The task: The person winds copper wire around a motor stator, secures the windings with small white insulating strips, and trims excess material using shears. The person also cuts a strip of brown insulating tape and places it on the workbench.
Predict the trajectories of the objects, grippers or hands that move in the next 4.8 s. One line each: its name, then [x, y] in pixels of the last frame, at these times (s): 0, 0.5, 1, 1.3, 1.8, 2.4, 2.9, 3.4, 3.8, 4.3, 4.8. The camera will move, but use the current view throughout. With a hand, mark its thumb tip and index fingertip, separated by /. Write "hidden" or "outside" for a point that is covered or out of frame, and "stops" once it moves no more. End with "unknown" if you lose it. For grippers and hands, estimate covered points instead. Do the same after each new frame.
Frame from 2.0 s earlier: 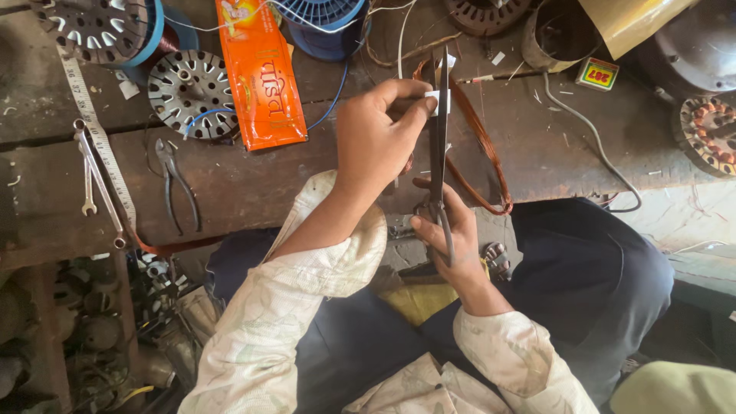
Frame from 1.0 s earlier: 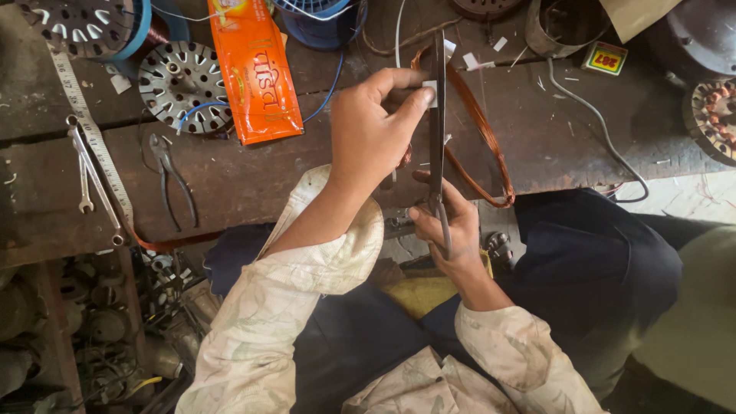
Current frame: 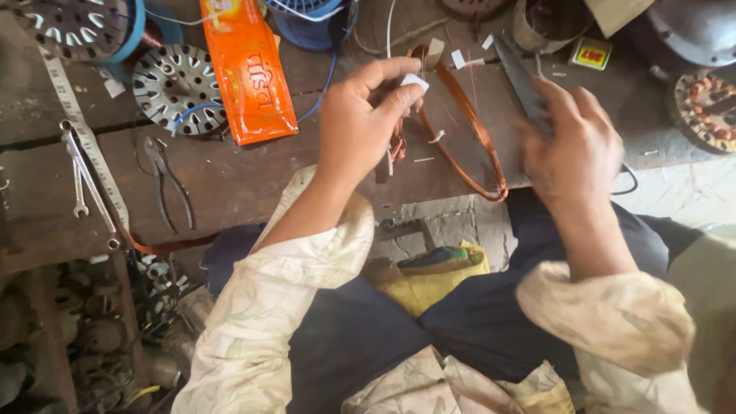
small white insulating strip: [415, 83] [423, 94] [445, 78] [428, 89] [415, 121] hidden hidden hidden hidden hidden [424, 120]
motor stator with copper windings: [390, 149] [390, 149] [390, 149] [379, 128] [380, 131] [385, 128] [383, 129] [375, 136] [374, 139] [374, 138] [379, 136]
left hand: [417, 88]/[415, 65] [418, 98]/[415, 89] [417, 107]/[398, 64] [396, 127]/[369, 72] [398, 125]/[376, 89] [404, 108]/[390, 81] [363, 101]/[377, 83] [379, 127]/[378, 95] [385, 139]/[384, 97] [382, 133]/[382, 99] [384, 133]/[378, 99]
right hand: [517, 124]/[536, 75] [428, 108]/[428, 78] [453, 79]/[460, 74] [440, 90]/[449, 85] [420, 123]/[415, 111] [403, 139]/[405, 125] [393, 141]/[398, 118] [391, 147]/[394, 126] [403, 138]/[404, 125] [404, 137]/[402, 125] [429, 124]/[427, 106]

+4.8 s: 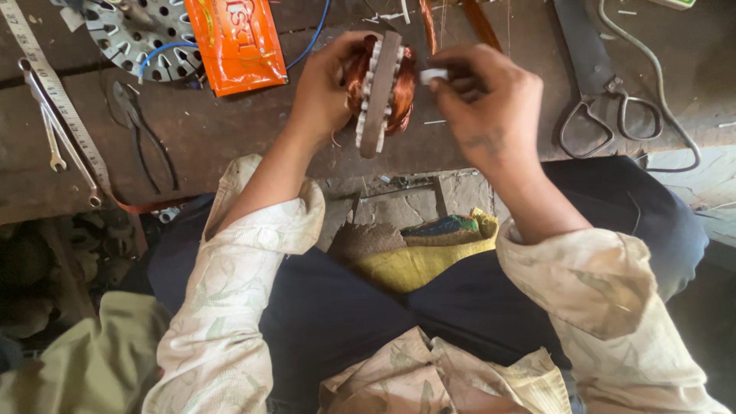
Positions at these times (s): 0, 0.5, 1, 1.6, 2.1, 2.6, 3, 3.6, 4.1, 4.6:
motor stator with copper windings: [381, 92] [382, 89] [389, 87] [388, 79] [402, 64] [395, 52] [384, 71] [381, 80] [372, 118] [379, 109]
left hand: [387, 88]/[381, 44] [389, 79]/[384, 42] [390, 78]/[389, 44] [374, 66]/[379, 31] [387, 53]/[394, 3] [375, 48]/outside [369, 74]/[382, 28] [376, 77]/[376, 31] [386, 99]/[382, 51] [313, 104]/[292, 70]
right hand: [440, 81]/[439, 58] [413, 96]/[422, 83] [416, 101]/[421, 91] [432, 89]/[421, 64] [412, 53]/[412, 25] [420, 45]/[422, 33] [400, 76]/[411, 54] [395, 66]/[407, 43] [436, 99]/[436, 71] [421, 134]/[402, 104]

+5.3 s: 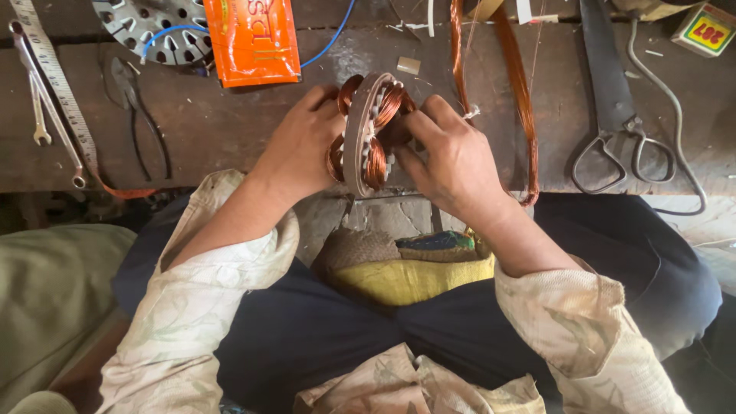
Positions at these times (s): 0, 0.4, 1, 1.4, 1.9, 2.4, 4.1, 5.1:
motor stator with copper windings: [370, 132] [387, 136] [384, 124] [376, 129] [378, 132] [373, 130] hidden [379, 132]
left hand: [360, 150]/[367, 117] [361, 136]/[378, 114] [368, 136]/[377, 118] [374, 144]/[386, 119] [367, 148]/[386, 118] [368, 137]/[378, 107] [458, 128]/[474, 100] [378, 187]/[384, 137]
right hand: [401, 153]/[408, 129] [417, 139]/[416, 123] [416, 139]/[406, 118] [411, 156]/[405, 137] [405, 149]/[408, 130] [412, 156]/[406, 138] unknown

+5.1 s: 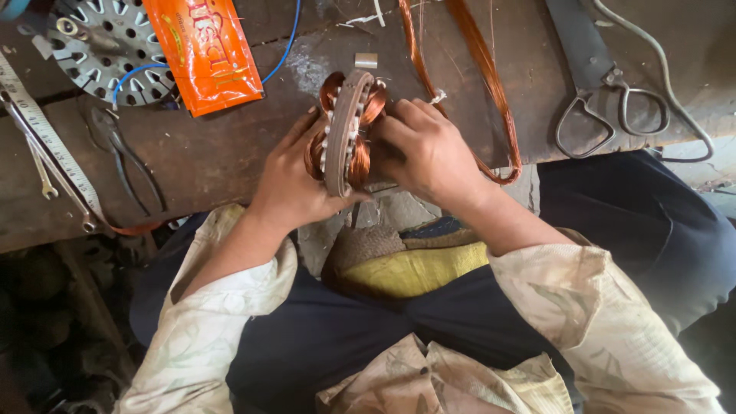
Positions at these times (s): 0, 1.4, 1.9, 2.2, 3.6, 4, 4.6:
motor stator with copper windings: [346, 131] [347, 148] [363, 140] [368, 133] [372, 130] [370, 130] [365, 130]
left hand: [358, 184]/[351, 135] [364, 189]/[350, 152] [369, 182]/[356, 144] [364, 175]/[349, 132] [363, 169]/[352, 124] [363, 166]/[350, 120] [352, 181]/[333, 129]
right hand: [379, 158]/[375, 130] [375, 167]/[361, 148] [389, 162]/[383, 146] [392, 157]/[384, 137] [402, 170]/[391, 153] [401, 165]/[392, 151] [425, 138]/[415, 125]

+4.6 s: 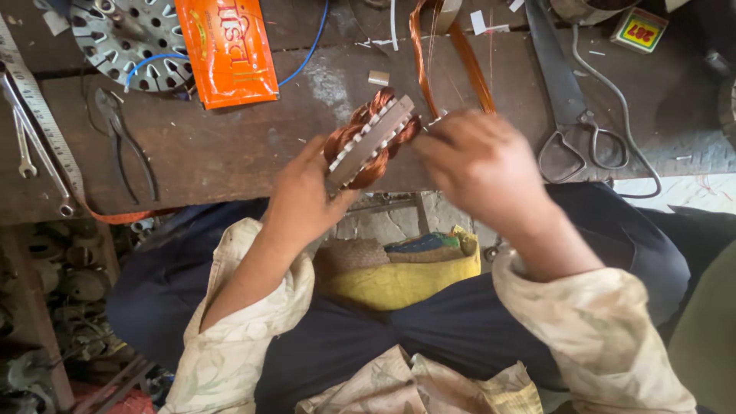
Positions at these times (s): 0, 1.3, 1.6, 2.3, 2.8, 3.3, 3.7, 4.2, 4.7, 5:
motor stator with copper windings: [371, 141] [388, 137] [391, 150] [352, 140] [356, 121] [361, 120] [349, 119] [375, 136] [380, 129] [381, 123]
dark cylindrical rotor: hidden hidden hidden hidden hidden hidden [393, 179] [408, 154] [408, 138] [407, 133]
left hand: [353, 189]/[342, 137] [375, 195]/[339, 118] [371, 192]/[344, 128] [383, 194]/[348, 143] [394, 153]/[368, 95] [380, 123]/[392, 115] [342, 113]/[361, 105] [353, 158]/[366, 140] [378, 165]/[377, 130] [379, 157]/[377, 131]
right hand: [432, 153]/[425, 141] [498, 71]/[498, 58] [465, 86]/[467, 72] [365, 89]/[365, 66] outside unknown

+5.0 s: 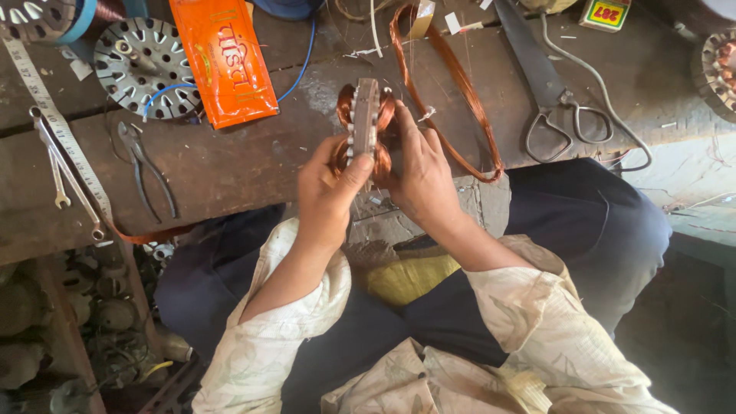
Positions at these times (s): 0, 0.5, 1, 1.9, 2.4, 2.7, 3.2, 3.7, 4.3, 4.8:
large metal shears: [551, 92] [551, 92] [551, 92] [551, 92] [551, 92] [551, 92] [639, 191] [350, 219] [351, 210] [356, 207]
brown insulating tape strip: [421, 20] [421, 20] [421, 25] [420, 116] [420, 193] [381, 171] [296, 157] [295, 173] [292, 171] [280, 163]
dark cylindrical rotor: [391, 136] hidden hidden hidden hidden hidden hidden [331, 166] stops
left hand: [368, 160]/[365, 137] [357, 153]/[353, 129] [307, 141]/[318, 119] [269, 125]/[284, 111] [412, 200]/[405, 169] [361, 176]/[368, 168] [297, 175]/[291, 148] [290, 181]/[288, 165] [288, 178]/[288, 164] [282, 166]/[273, 146]
right hand: [383, 165]/[407, 102] [436, 103]/[431, 80] [430, 23]/outside [431, 38]/[452, 27] [452, 172]/[458, 158] [558, 120]/[592, 87] [575, 233]/[585, 206] [349, 283]/[346, 237] [347, 267]/[341, 229] [348, 261]/[345, 223]

